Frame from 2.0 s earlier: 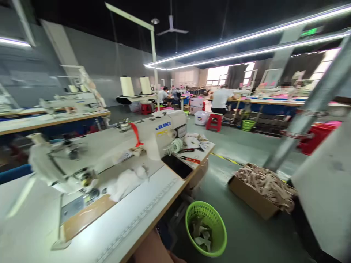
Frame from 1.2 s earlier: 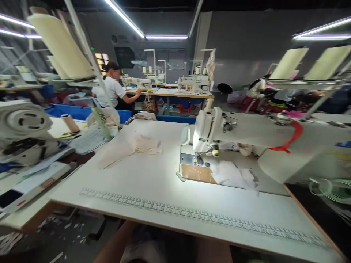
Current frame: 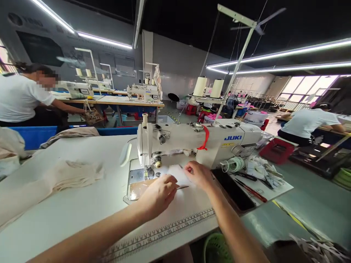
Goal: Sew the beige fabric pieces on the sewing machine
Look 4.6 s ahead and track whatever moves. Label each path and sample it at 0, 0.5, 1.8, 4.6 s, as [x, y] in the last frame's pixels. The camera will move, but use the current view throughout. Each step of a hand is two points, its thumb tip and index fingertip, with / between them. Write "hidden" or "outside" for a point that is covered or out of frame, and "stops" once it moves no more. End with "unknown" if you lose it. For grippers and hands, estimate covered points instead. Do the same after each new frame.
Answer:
left hand: [174, 187]/[179, 190] [174, 173]/[175, 167] [173, 170]/[172, 170] [125, 180]/[121, 174]
right hand: [186, 170]/[186, 172] [186, 170]/[185, 166] [183, 169]/[181, 171] [188, 166]/[189, 165]

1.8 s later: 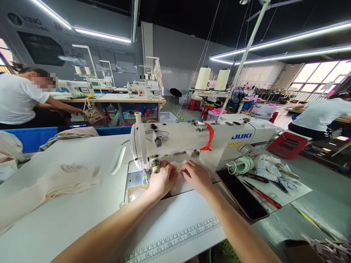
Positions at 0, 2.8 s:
left hand: [174, 172]/[173, 172] [122, 185]/[118, 178]
right hand: [185, 171]/[183, 172] [190, 169]/[191, 167]

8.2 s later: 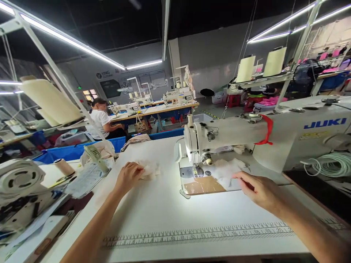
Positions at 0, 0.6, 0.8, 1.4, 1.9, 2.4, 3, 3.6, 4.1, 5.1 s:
sheer beige fabric strip: [138, 172] [149, 194] [165, 195] [177, 191] [178, 192] [179, 191] [182, 191] hidden hidden hidden
small white fabric piece: hidden [191, 187] [190, 186] [195, 184] [197, 181] [197, 181] [196, 178] [197, 177] stops
left hand: [142, 168]/[141, 172] [164, 182]/[157, 187] [187, 181]/[179, 186] [194, 179]/[188, 182] [194, 179]/[189, 183] [194, 178]/[190, 182] [192, 174]/[195, 179] [196, 190]/[200, 186] [195, 182]/[198, 180] [194, 182]/[196, 183]
right hand: [240, 181]/[232, 181] [198, 186]/[198, 186] [195, 188]/[198, 187] [201, 192]/[200, 187] [210, 184]/[208, 188] [209, 187]/[205, 189] [206, 190]/[203, 191] [210, 180]/[204, 181] [215, 168]/[213, 175] [209, 164]/[211, 171]

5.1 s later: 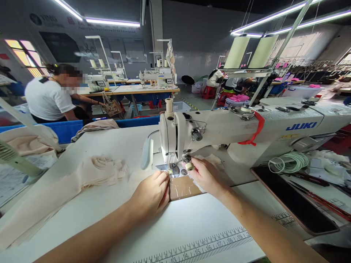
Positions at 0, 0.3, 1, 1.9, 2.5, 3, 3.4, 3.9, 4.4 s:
sheer beige fabric strip: hidden hidden [140, 212] [98, 209] stops
small white fabric piece: [170, 178] [170, 176] [164, 185] [157, 203] [157, 203] [157, 203] hidden hidden hidden
sheer beige fabric strip: hidden hidden hidden [102, 180] [63, 199] [125, 207] [145, 212] [145, 210] [144, 209]
small white fabric piece: hidden hidden hidden [167, 192] [167, 193] [169, 188] [170, 185] stops
left hand: [168, 186]/[170, 185] [168, 183]/[170, 180] [160, 183]/[152, 197] [106, 183]/[109, 183] [77, 169]/[79, 171] [141, 183]/[136, 191] [167, 182]/[163, 186] stops
right hand: [186, 164]/[188, 171] [185, 162]/[191, 173] [169, 196]/[171, 184] [178, 183]/[176, 190] [189, 185]/[182, 191] unknown

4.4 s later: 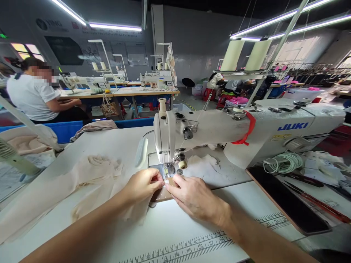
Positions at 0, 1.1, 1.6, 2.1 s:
sheer beige fabric strip: [137, 208] [121, 198] [120, 198] [119, 195]
small white fabric piece: [166, 185] [164, 176] stops
left hand: [161, 181]/[159, 184] [160, 190]/[166, 186] [164, 187]/[164, 187] [162, 187]/[164, 187]
right hand: [175, 195]/[170, 191] [182, 174]/[180, 177] [182, 174]/[179, 177] [180, 163]/[181, 172]

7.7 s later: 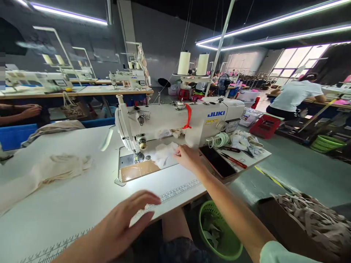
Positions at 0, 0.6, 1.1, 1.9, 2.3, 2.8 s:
small white fabric piece: [173, 150] [148, 169] [126, 174] [124, 170] [127, 172] [131, 170]
sheer beige fabric strip: hidden hidden hidden [67, 163] [85, 192] [105, 188]
right hand: [176, 153]/[177, 154] [157, 172]/[160, 173] [134, 168]/[134, 173] [136, 171]/[130, 174] [135, 178]/[135, 177] [138, 178]/[135, 175]

